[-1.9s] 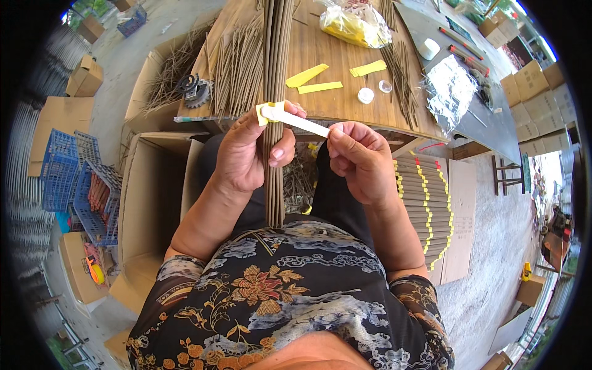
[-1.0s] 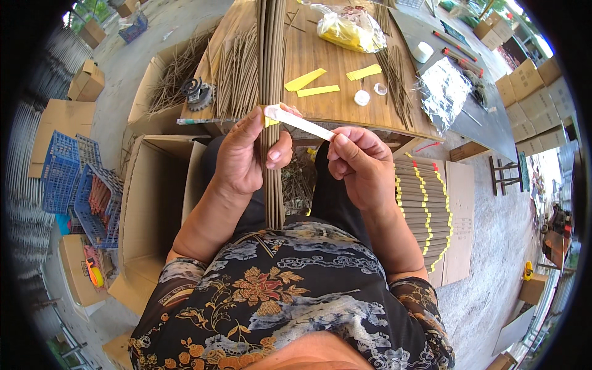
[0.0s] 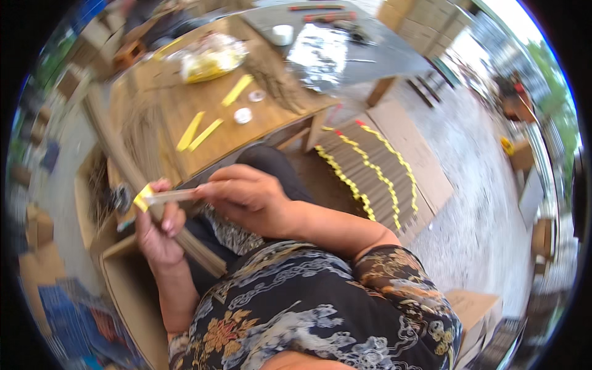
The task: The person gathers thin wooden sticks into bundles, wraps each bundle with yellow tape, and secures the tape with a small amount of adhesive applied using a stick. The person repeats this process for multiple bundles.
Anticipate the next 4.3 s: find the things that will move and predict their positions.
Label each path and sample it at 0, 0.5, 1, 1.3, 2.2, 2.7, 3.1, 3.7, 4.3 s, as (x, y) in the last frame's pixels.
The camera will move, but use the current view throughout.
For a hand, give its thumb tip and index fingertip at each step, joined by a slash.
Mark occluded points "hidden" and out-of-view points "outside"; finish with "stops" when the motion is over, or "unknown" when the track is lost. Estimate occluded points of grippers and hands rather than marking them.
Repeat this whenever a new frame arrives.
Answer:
bundle of thin brown sticks: (141, 188) (146, 184) (154, 177) (166, 169) (181, 184) (178, 199) (177, 197) (138, 196) (147, 202)
flat pale glue applicator stick: (174, 196) (178, 193) (222, 124) (238, 110) (241, 114) stops
left hand: (136, 202)/(156, 184) (138, 197)/(158, 182) (143, 185)/(165, 174) (157, 174)/(176, 170) (172, 200)/(193, 186) (164, 209)/(198, 190) (164, 209)/(191, 199) (130, 207)/(140, 187) (124, 187)/(125, 182)
right hand: (216, 202)/(203, 190) (213, 198)/(203, 186) (250, 137)/(250, 127) (251, 115)/(253, 112) (187, 200)/(176, 189) (187, 211)/(176, 200) (184, 200)/(176, 197) (188, 245)/(189, 241) (199, 215)/(207, 205)

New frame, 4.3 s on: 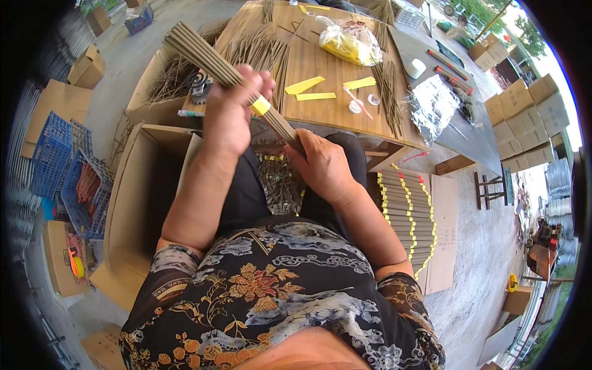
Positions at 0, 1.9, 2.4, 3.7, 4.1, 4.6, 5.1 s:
bundle of thin brown sticks: (259, 105) (281, 141) (275, 137) (271, 136) (275, 137) (281, 125) (278, 140)
left hand: (254, 75)/(255, 73) (242, 49)/(255, 34) (238, 37)/(252, 42) (256, 47)/(263, 45) (263, 47)/(270, 48) (199, 38)/(239, 26) (274, 59)/(276, 53)
right hand: (290, 150)/(304, 147) (259, 150)/(271, 159) (253, 146)/(268, 152) (245, 134)/(250, 131) (248, 138)/(255, 135) (259, 117)/(261, 111) (253, 132)/(251, 117)

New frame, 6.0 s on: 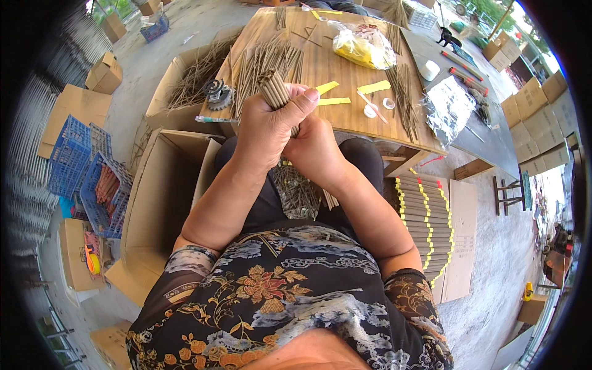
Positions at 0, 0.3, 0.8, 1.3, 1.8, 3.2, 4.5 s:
bundle of thin brown sticks: (294, 128) (288, 111) (287, 95) (307, 162) (262, 213) (239, 180) (257, 204)
yellow paper tape strip: (333, 101) (333, 101) (333, 101) (333, 101) (333, 101) (315, 116) (302, 185)
left hand: (312, 91)/(313, 97) (315, 93)/(315, 101) (320, 98)/(304, 102) (335, 172)/(331, 159) (305, 150)/(312, 173) (264, 131)/(273, 147) (274, 167)/(290, 175)
right hand: (276, 136)/(277, 126) (273, 133)/(273, 121) (332, 110)/(345, 80) (321, 133)/(332, 134) (309, 139)/(306, 145) (320, 119)/(320, 119) (287, 170)/(298, 174)

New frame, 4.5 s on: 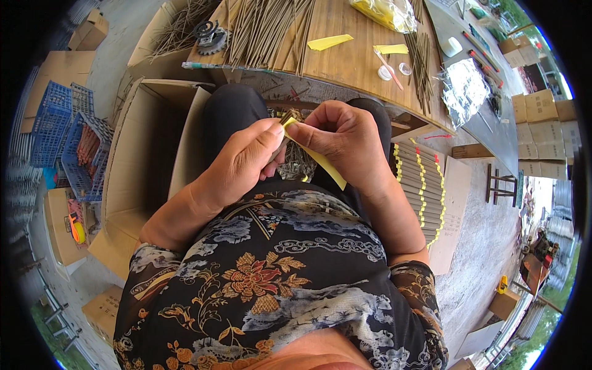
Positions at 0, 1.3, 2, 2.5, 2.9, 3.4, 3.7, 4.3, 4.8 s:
bundle of thin brown sticks: (254, 171) (282, 149) (279, 181) (279, 190) (275, 191) (277, 189) (275, 166) (265, 179) (291, 180)
yellow paper tape strip: (316, 155) (288, 116) (296, 133) (308, 138) (316, 165) (315, 177) (310, 138) (295, 134) (321, 141)
left hand: (279, 128)/(296, 137) (291, 129)/(298, 110) (303, 142)/(317, 129) (312, 151)/(321, 166) (306, 154)/(324, 166) (312, 148)/(324, 172) (294, 129)/(305, 135) (284, 125)/(298, 122) (310, 125)/(336, 124)
right hand: (294, 130)/(307, 136) (303, 134)/(292, 129) (316, 160)/(303, 139) (320, 157)/(316, 148) (324, 171)/(316, 158) (329, 170)/(319, 164) (330, 135)/(329, 124) (305, 142)/(312, 143) (331, 154)/(334, 121)

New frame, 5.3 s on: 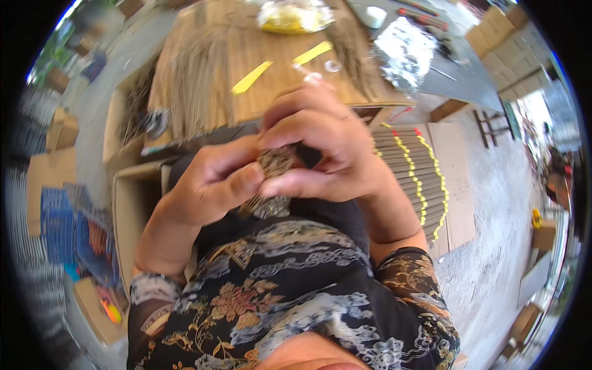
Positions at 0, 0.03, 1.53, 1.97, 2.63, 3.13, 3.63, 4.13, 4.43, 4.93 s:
bundle of thin brown sticks: (270, 176) (273, 168) (244, 121) (240, 121) (236, 124) (224, 122) (222, 121) (222, 120) (225, 120) (229, 117)
flat pale glue applicator stick: (309, 75) (309, 75) (323, 76) (322, 76) (311, 77) (252, 88) (240, 89) (238, 88) (248, 94) (312, 80)
yellow paper tape strip: hidden hidden (246, 83) (242, 82) (236, 80) (221, 80) (217, 80) (218, 80) (221, 78) (225, 80)
left hand: (257, 172)/(284, 156) (257, 164)/(286, 150) (234, 79)/(251, 83) (232, 78)/(249, 82) (222, 79)/(243, 78) (210, 79)/(230, 74) (207, 80)/(230, 77) (209, 80)/(229, 76) (208, 78)/(229, 76) (213, 79)/(232, 78)
right hand: (269, 198)/(268, 147) (270, 193)/(271, 142) (345, 84)/(342, 79) (340, 80)/(339, 78) (332, 87)/(328, 88) (274, 86)/(270, 90) (263, 87)/(260, 91) (261, 86)/(258, 90) (274, 87)/(271, 91) (326, 89)/(328, 87)

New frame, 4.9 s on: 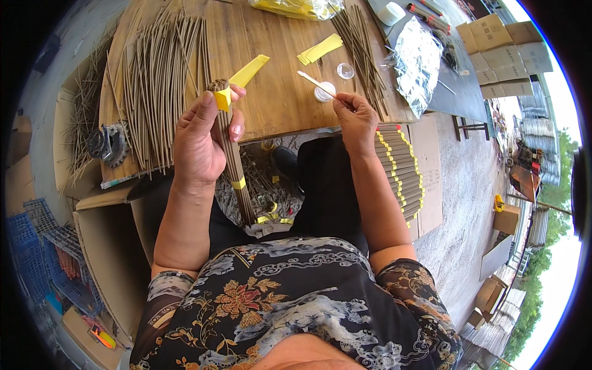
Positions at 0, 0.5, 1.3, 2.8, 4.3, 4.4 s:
bundle of thin brown sticks: (234, 163) (231, 167) (227, 184) (295, 164) (254, 235) (253, 238)
yellow paper tape strip: (223, 99) (236, 108) (226, 126) (110, 152) (340, 279) (336, 284)
left hand: (203, 97)/(233, 96) (216, 102)/(241, 97) (204, 118)/(242, 118) (101, 154)/(130, 126) (94, 130)/(123, 138) (91, 135)/(120, 143)
right hand: (336, 101)/(338, 97) (290, 116)/(304, 89) (232, 128)/(217, 108) (283, 186)/(273, 133) (240, 243)/(259, 237) (241, 242)/(256, 234)

